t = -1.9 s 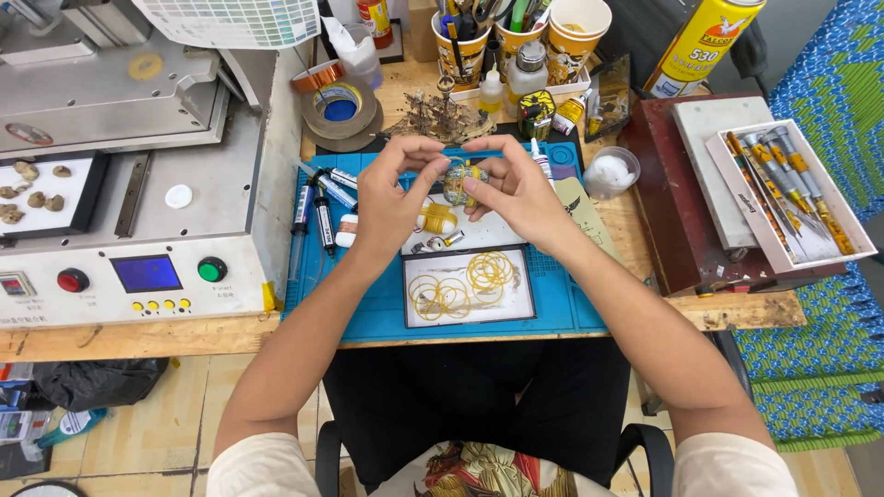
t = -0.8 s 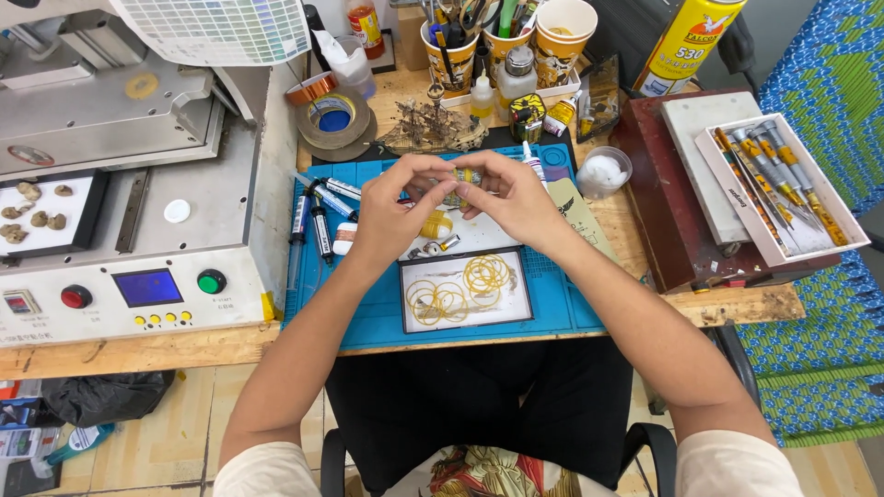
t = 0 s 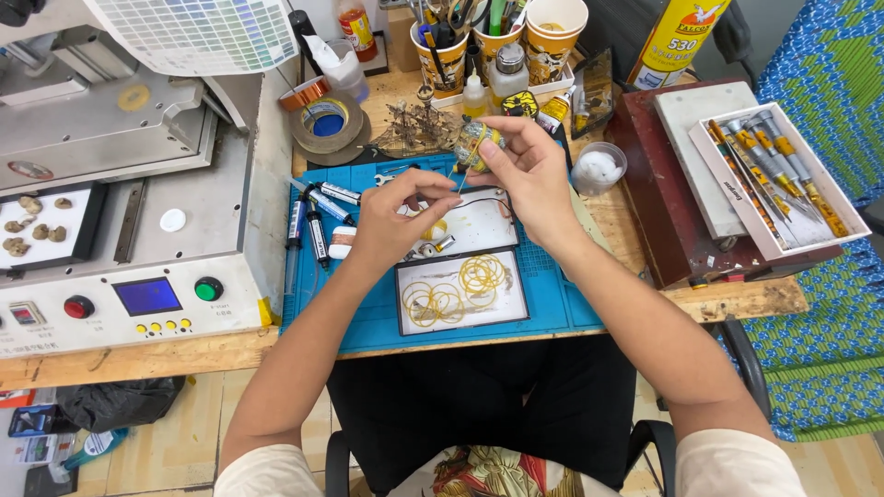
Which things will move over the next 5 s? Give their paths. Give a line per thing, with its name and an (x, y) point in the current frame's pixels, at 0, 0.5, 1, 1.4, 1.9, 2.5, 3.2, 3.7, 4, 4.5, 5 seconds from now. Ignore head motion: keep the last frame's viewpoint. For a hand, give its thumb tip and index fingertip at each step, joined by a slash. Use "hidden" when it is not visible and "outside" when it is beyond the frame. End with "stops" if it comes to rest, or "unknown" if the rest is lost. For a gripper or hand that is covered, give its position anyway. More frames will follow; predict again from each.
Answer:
small clear jar wrapped in yellow rubber bands: (477, 145) (474, 147) (475, 148) (465, 159) (445, 191) (454, 176) (466, 179) (468, 157) (471, 155) (475, 148) (461, 166)
yellow rubber band: (466, 174) (461, 172) (461, 171) (454, 173) (434, 200) (435, 179) (449, 175) (462, 172) (464, 172) (467, 161) (453, 170)
left hand: (452, 198)/(453, 183) (453, 194)/(458, 191) (451, 194)/(454, 193) (439, 193)/(435, 210) (409, 163)/(425, 181) (402, 165)/(439, 159) (439, 199)/(459, 180) (451, 209)/(458, 199) (454, 214)/(460, 201) (450, 193)/(458, 173) (443, 191)/(427, 165)
right hand: (486, 145)/(484, 122) (481, 146)/(482, 123) (482, 144)/(481, 123) (478, 153)/(472, 138) (454, 188)/(446, 164) (453, 184)/(456, 155) (460, 190)/(466, 167) (473, 156)/(479, 140) (479, 151)/(483, 137) (488, 143)/(490, 132) (468, 161)/(469, 144)

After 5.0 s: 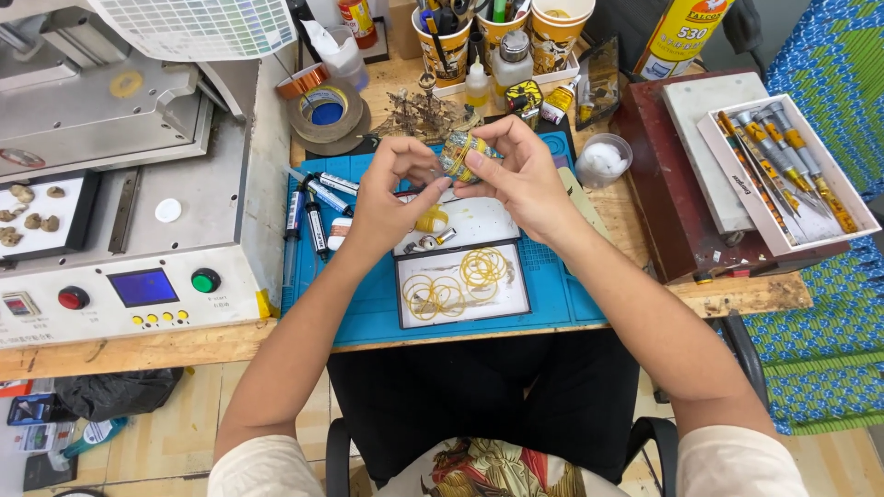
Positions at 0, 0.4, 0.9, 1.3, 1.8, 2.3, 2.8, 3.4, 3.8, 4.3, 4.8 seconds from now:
small clear jar wrapped in yellow rubber bands: (464, 157) (460, 160) (458, 162) (452, 173) (445, 169) (448, 171) (482, 138) (474, 146) stops
left hand: (446, 182)/(429, 156) (446, 184)/(429, 146) (446, 185)/(436, 141) (457, 198)/(450, 137) (455, 194)/(445, 138) (456, 198)/(446, 145) (480, 258)/(474, 241) (486, 266)/(480, 258) stops
right hand: (472, 152)/(473, 134) (464, 159)/(466, 138) (461, 164)/(463, 140) (454, 172)/(460, 136) (456, 168)/(451, 141) (454, 174)/(452, 146) (487, 135)/(489, 119) (477, 144)/(480, 125) (477, 146)/(478, 128) stops

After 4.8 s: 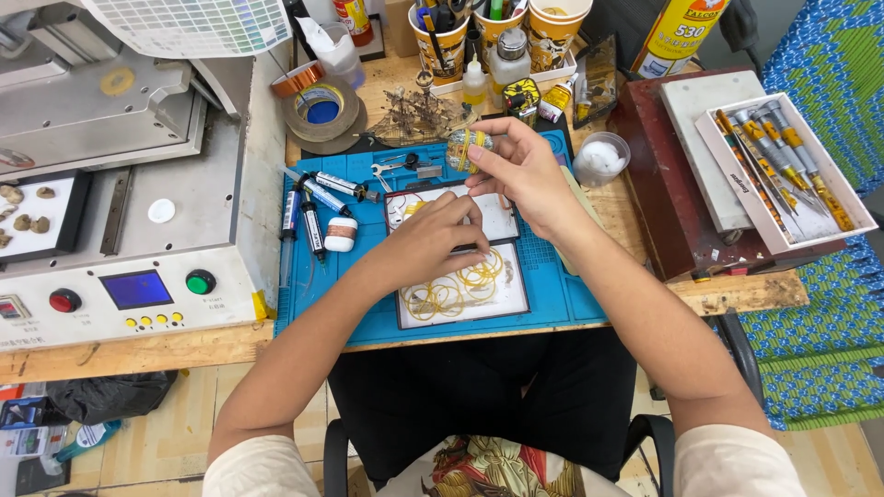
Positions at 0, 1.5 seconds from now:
small clear jar wrapped in yellow rubber bands: (468, 150) (448, 211)
left hand: (482, 261)/(479, 252) (459, 201)/(461, 183)

